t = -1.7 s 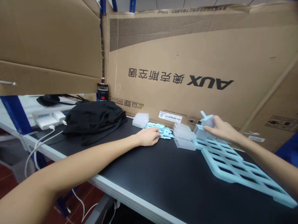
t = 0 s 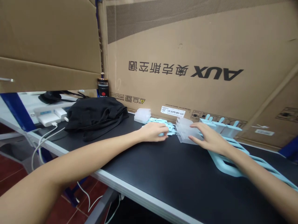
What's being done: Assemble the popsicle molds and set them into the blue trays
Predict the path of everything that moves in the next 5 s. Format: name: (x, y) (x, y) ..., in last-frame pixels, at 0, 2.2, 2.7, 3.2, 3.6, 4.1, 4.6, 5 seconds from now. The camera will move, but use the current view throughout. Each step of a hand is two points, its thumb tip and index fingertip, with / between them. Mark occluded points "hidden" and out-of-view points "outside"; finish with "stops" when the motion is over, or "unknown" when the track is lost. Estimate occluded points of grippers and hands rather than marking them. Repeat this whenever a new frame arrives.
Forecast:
translucent popsicle mold: (185, 126) (192, 130) (192, 130) (192, 130) (192, 130) hidden hidden hidden
translucent popsicle mold: (230, 132) (230, 132) (234, 132) (235, 133) (252, 125) (189, 112) (182, 110) (192, 125)
blue popsicle stick with lid: (234, 126) (234, 126) (239, 126) (241, 126) (259, 117) (181, 114) hidden hidden
left hand: (167, 136)/(165, 135) (158, 135)/(159, 129) (167, 134)/(168, 130) (167, 135)/(167, 133) (167, 135)/(168, 135) (166, 135)/(167, 135) stops

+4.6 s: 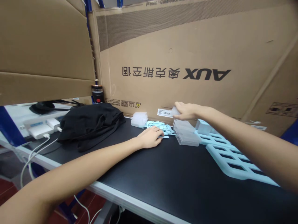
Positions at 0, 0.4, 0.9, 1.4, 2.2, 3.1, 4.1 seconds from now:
translucent popsicle mold: (176, 112) (187, 126) (187, 128) (187, 128) (187, 128) hidden hidden
translucent popsicle mold: hidden hidden hidden (216, 128) (229, 104) (170, 116) (183, 116)
blue popsicle stick with lid: hidden hidden hidden (218, 121) (228, 96) hidden hidden
right hand: (172, 118)/(175, 110) (190, 132)/(182, 120) (206, 117)/(209, 115) (210, 130)/(216, 132) (220, 104)/(224, 107) (164, 122)/(165, 111) (180, 118)/(178, 111)

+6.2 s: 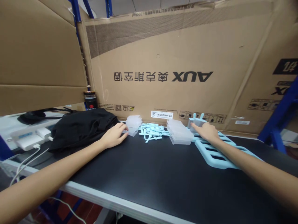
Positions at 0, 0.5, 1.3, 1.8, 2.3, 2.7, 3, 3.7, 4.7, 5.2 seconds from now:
translucent popsicle mold: (198, 125) (179, 114) (157, 122) (143, 126) (143, 126) (144, 121) (143, 125) (130, 129) stops
translucent popsicle mold: (191, 123) (191, 123) (191, 123) (191, 123) (191, 123) (191, 123) (191, 123) (191, 123) (193, 123) (193, 115)
blue popsicle stick with lid: (201, 118) (175, 109) hidden hidden hidden hidden hidden hidden hidden hidden
blue popsicle stick with lid: (194, 117) (194, 117) (194, 117) (194, 117) (194, 117) (194, 117) (194, 117) (194, 117) (193, 118) (191, 107)
left hand: (128, 133)/(127, 131) (131, 123)/(127, 118) (132, 124)/(129, 119) (134, 126)/(133, 120) (134, 127)/(133, 120) (127, 117)/(127, 115) (127, 113)/(130, 114) (126, 115)/(128, 114) (125, 113)/(128, 115) (123, 114)/(127, 116)
right hand: (192, 124)/(200, 129) (178, 118)/(182, 113) (155, 128)/(153, 118) (147, 136)/(140, 129) (146, 135)/(141, 127) (142, 120)/(142, 121) (144, 118)/(148, 123) (133, 131)/(134, 126) (186, 123)/(194, 125) (184, 113)/(193, 109)

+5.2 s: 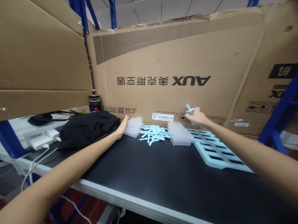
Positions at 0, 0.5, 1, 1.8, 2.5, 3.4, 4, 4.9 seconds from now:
translucent popsicle mold: (192, 117) (168, 114) (165, 117) (141, 124) hidden (148, 129) hidden hidden
blue popsicle stick with lid: (190, 110) (162, 118) hidden hidden hidden hidden hidden hidden
left hand: (126, 115)/(129, 117) (129, 116)/(133, 118) (130, 117)/(132, 118) (127, 123)/(129, 119) (128, 133)/(129, 115) (147, 138)/(145, 122) (146, 132)/(141, 117) (135, 127)/(135, 123)
right hand: (184, 115)/(193, 111) (163, 120)/(164, 113) (159, 124)/(165, 118) (137, 116)/(140, 120) unknown

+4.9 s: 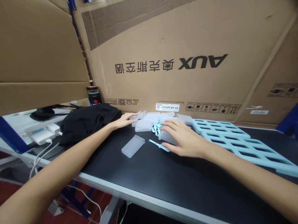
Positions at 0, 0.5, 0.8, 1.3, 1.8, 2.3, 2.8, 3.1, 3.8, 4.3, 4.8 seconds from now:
translucent popsicle mold: hidden hidden hidden hidden (143, 128) (143, 128) (142, 132) (152, 145) (162, 144) (164, 145) hidden
translucent popsicle mold: (184, 119) (184, 119) (184, 119) (184, 119) (184, 119) (184, 119) (184, 118) (190, 117) (190, 130) (183, 151) (188, 147)
left hand: (137, 120)/(138, 115) (138, 123)/(140, 119) (138, 122)/(140, 117) (138, 144)/(142, 127) (132, 114)/(135, 113) (135, 119)/(132, 115) (143, 137)/(142, 126) (151, 152)/(155, 139) (157, 137)/(159, 128) (168, 157)/(166, 144) (191, 159)/(179, 139)
right hand: (164, 142)/(160, 130) (164, 134)/(166, 130) (162, 125)/(164, 119) (167, 122)/(170, 116) unknown

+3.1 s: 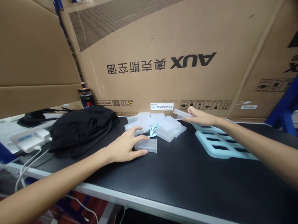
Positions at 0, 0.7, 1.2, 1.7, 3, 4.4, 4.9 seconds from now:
translucent popsicle mold: (146, 145) (156, 143) (159, 145) hidden hidden (143, 140) (143, 140)
translucent popsicle mold: (183, 115) (182, 127) (176, 149) (179, 145) (162, 152) (175, 161) (171, 155)
blue mold lid: hidden hidden hidden hidden (159, 128) (181, 160) (178, 152)
left hand: (146, 153)/(149, 139) (151, 136)/(153, 127) (162, 156)/(161, 143) (184, 157)/(172, 138) (168, 152)/(168, 145) (188, 172)/(183, 161) (185, 164)/(185, 155)
right hand: (181, 119)/(191, 114) (180, 133)/(179, 123) (176, 159)/(169, 143) (181, 156)/(184, 148) (170, 128)/(163, 127) (184, 136)/(179, 134) (163, 129)/(162, 131)

